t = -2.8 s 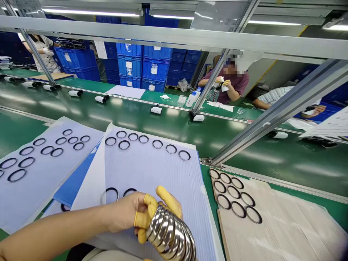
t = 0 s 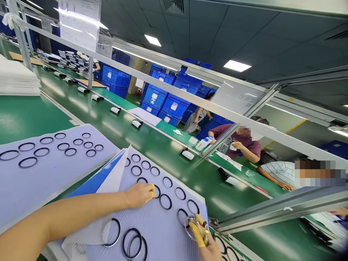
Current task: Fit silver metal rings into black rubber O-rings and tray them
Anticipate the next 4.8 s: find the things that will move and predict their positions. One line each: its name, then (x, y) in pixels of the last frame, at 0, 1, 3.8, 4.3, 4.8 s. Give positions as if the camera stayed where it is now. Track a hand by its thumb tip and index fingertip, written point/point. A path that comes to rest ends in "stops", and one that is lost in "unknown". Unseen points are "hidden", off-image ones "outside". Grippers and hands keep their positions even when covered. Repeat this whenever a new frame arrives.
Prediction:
stack of silver metal rings: (196, 228) (186, 253) hidden hidden hidden
stack of silver metal rings: hidden hidden outside outside (146, 247)
left hand: (150, 195)/(152, 198) (152, 195)/(156, 198) (155, 245)/outside outside (110, 237)/(111, 241)
right hand: (192, 227)/(191, 222) (179, 258)/(179, 259) unknown

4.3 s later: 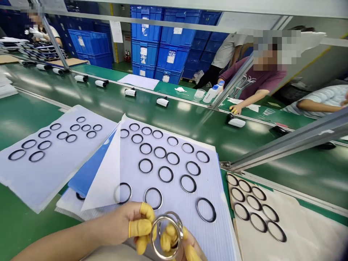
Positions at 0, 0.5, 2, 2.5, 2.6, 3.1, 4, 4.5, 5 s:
stack of silver metal rings: (167, 236) (157, 200) hidden hidden hidden (156, 236) (157, 234) (158, 230) (171, 236)
left hand: (153, 221)/(147, 231) (120, 200)/(122, 202) (110, 202)/(114, 189) (54, 177)/(55, 168) (79, 188)/(82, 173) (136, 246)/(141, 260) (149, 252)/outside (158, 240)/outside (170, 239)/outside

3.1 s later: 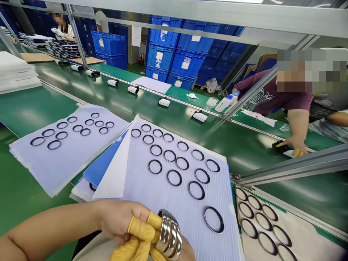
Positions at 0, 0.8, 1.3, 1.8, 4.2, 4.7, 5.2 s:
stack of silver metal rings: (169, 233) (172, 232) (177, 226) (187, 235) (187, 244) (197, 253) (194, 256)
left hand: (156, 237)/(157, 253) (169, 245)/outside (180, 234)/outside (189, 236)/outside (173, 227)/(167, 241) outside (197, 248)/(180, 260)
right hand: (151, 256)/(152, 254) (156, 248)/(143, 251) unknown

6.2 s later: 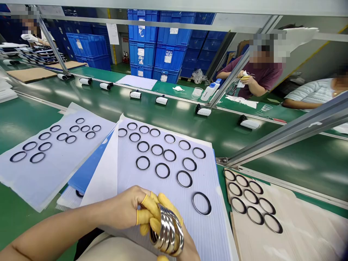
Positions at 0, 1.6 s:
stack of silver metal rings: (167, 230) (141, 190)
white foam sheet: (158, 180) (152, 167)
left hand: (159, 221)/(153, 234) (99, 182)/(102, 183)
right hand: (162, 246)/(163, 200) (138, 197)/(134, 194)

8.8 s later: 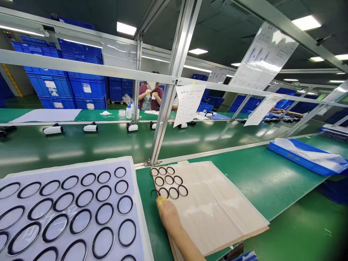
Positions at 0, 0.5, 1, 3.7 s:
black-rimmed metal ring: (155, 195) (180, 169) hidden hidden
right hand: (159, 203)/(159, 200) (178, 174)/(179, 173) (158, 168)/(156, 165) (65, 215)/(66, 213)

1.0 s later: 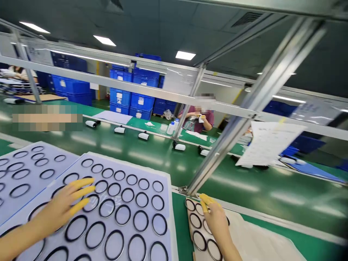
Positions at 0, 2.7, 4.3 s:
stack of silver metal rings: hidden (130, 193) (100, 191)
left hand: (93, 192)/(104, 188) (106, 188)/(108, 189) (93, 181)/(90, 190)
right hand: (200, 203)/(198, 197) (121, 204)/(120, 202) (96, 188)/(95, 193)

